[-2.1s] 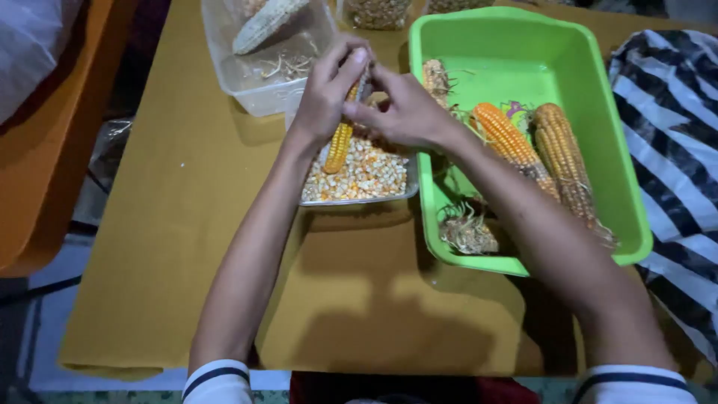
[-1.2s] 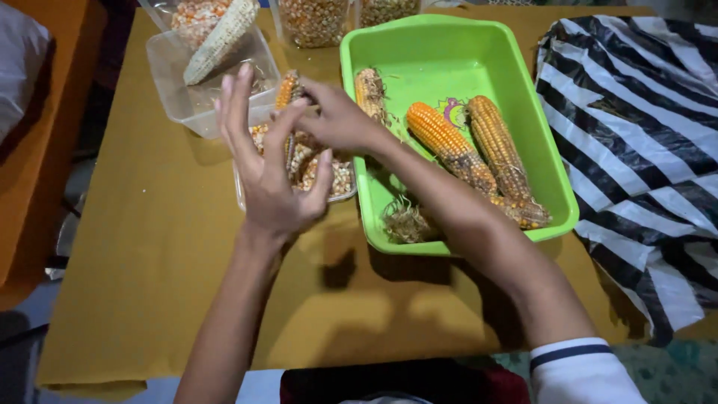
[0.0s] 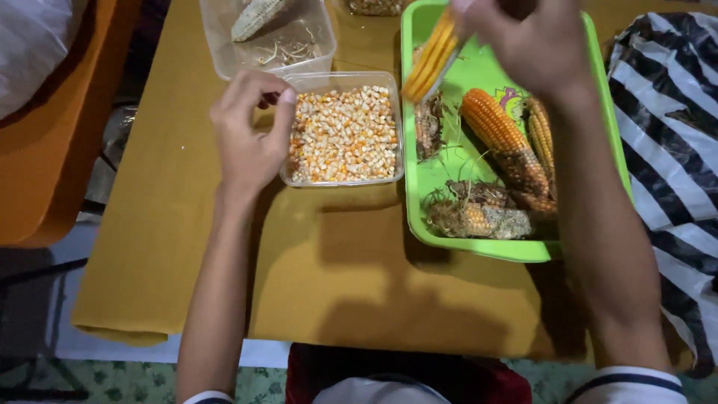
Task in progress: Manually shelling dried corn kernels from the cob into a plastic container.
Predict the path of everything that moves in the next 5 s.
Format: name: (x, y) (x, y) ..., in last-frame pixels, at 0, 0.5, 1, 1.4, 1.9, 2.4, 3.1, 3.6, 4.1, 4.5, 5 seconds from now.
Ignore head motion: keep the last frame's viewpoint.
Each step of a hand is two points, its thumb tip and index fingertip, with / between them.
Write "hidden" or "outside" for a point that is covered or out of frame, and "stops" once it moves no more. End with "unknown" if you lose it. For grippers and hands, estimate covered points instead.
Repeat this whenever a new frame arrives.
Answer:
partly shelled yellow corn cob: (442, 47) (409, 68) (365, 78) (350, 88) (345, 93) (339, 92) stops
left hand: (287, 92)/(290, 97) (300, 96)/(304, 103) (357, 68)/(355, 31) (346, 37)/(351, 24) (346, 43)/(342, 27) (335, 41)/(349, 56) (338, 45)/(350, 56) (340, 43)/(353, 58) (339, 42)/(338, 19) (335, 41)/(354, 50) (336, 43)/(349, 60)
right hand: (456, 3)/(466, 14) (403, 62)/(416, 48) (358, 60)/(357, 56) (352, 53)/(343, 59) (342, 92)/(346, 71) (340, 100)/(336, 74) (347, 97)/(342, 61) (346, 102)/(342, 67) (354, 105)/(343, 70) (347, 102)/(338, 64) (353, 106)/(340, 65)

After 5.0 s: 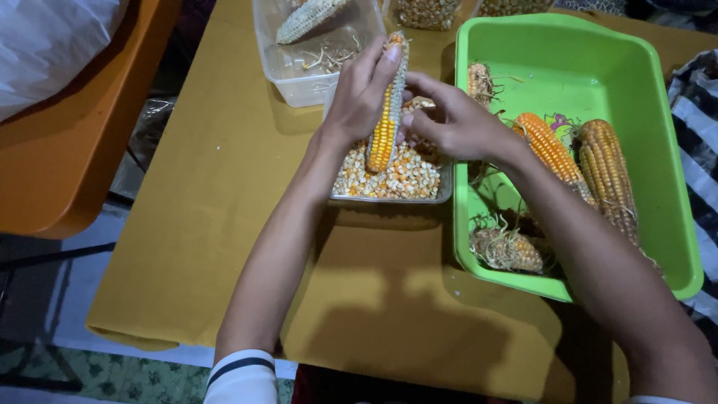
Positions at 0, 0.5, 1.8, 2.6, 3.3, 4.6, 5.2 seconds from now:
left hand: (396, 52)/(402, 70) (400, 54)/(387, 30) (401, 57)/(405, 73) (401, 56)/(405, 75) (400, 54)/(411, 68) (397, 55)/(410, 71) (400, 54)/(403, 74)
right hand: (402, 119)/(390, 75) (398, 121)/(389, 78) (411, 124)/(396, 74) (400, 131)/(390, 87) (402, 133)/(390, 77) (404, 137)/(394, 78) (394, 136)/(403, 72)

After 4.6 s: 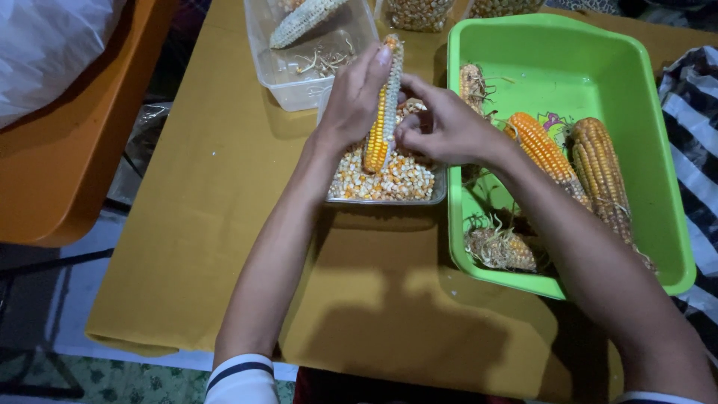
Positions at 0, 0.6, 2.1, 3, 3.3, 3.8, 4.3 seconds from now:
right hand: (398, 138)/(386, 80) (387, 138)/(395, 74) (387, 145)/(389, 70) (388, 148)/(389, 70) (396, 142)/(386, 72) (381, 154)/(392, 70) (393, 146)/(387, 70)

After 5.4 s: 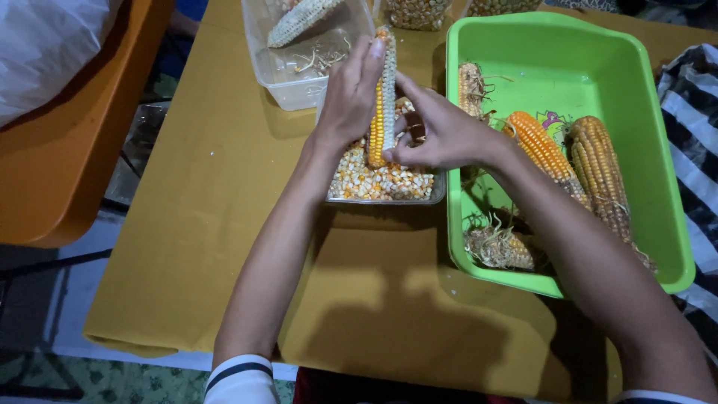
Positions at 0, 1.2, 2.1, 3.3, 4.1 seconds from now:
left hand: (380, 49)/(389, 67) (381, 48)/(390, 69) (369, 46)/(383, 67) (358, 38)/(372, 60) (356, 38)/(375, 54)
right hand: (383, 158)/(389, 68) (390, 159)/(391, 68) (391, 164)/(383, 66) (391, 156)/(381, 70) (401, 162)/(380, 71)

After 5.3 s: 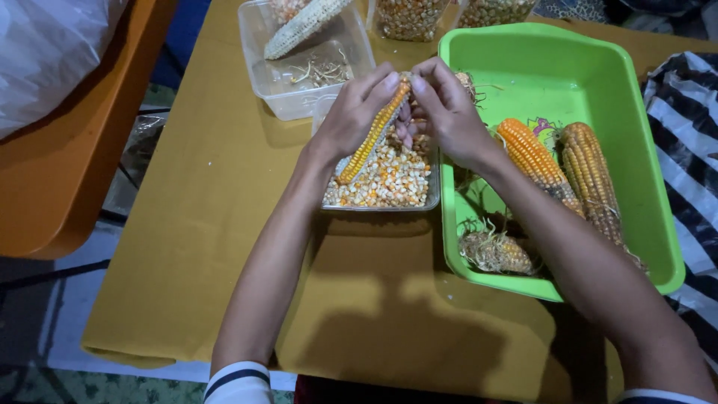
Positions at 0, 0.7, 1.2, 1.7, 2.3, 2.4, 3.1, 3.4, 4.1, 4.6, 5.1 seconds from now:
left hand: (397, 78)/(404, 100) (397, 79)/(393, 89) (396, 78)/(411, 94) (406, 90)/(404, 107) (397, 84)/(406, 98) (401, 86)/(399, 105) (392, 77)/(384, 105) (397, 83)/(396, 107) (392, 79)/(400, 103) (398, 85)/(390, 109) (385, 77)/(380, 96)
right hand: (413, 80)/(406, 88) (412, 93)/(409, 89) (406, 101)/(411, 91) (413, 83)/(409, 93) (415, 87)/(407, 89) (417, 81)/(407, 91) (402, 104)/(405, 92) (399, 104)/(404, 94) stops

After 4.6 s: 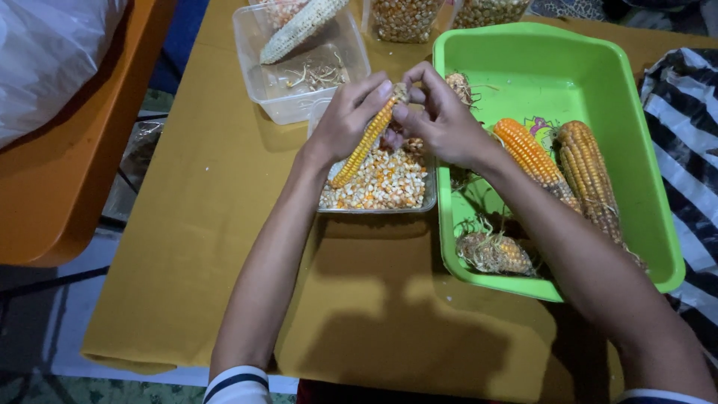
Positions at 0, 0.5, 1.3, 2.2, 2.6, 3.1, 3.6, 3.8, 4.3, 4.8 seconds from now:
slender sprouted corn cob: (458, 90) (458, 90) (458, 90) (481, 120) (455, 112) stops
stubby moldy corn cob with root tuft: (498, 254) (498, 254) (498, 254) (498, 254) (498, 254) (505, 259) (499, 253) (504, 260) (502, 259) (527, 214)
left hand: (392, 87)/(385, 112) (379, 80)/(374, 99) (364, 67)/(360, 94) (367, 72)/(357, 99) (369, 73)/(357, 100) (368, 76)/(358, 101) (365, 77)/(363, 101) (363, 74)/(360, 98) (369, 75)/(367, 95) (367, 78)/(369, 94)
right hand: (392, 105)/(397, 95) (390, 109)/(391, 88) (459, 142)/(470, 90) (510, 129)/(511, 123) (494, 116)/(493, 110) (544, 280)/(530, 244) (523, 271)/(538, 246) (533, 269)/(535, 238) (501, 241)/(520, 259) (558, 219)/(542, 207)

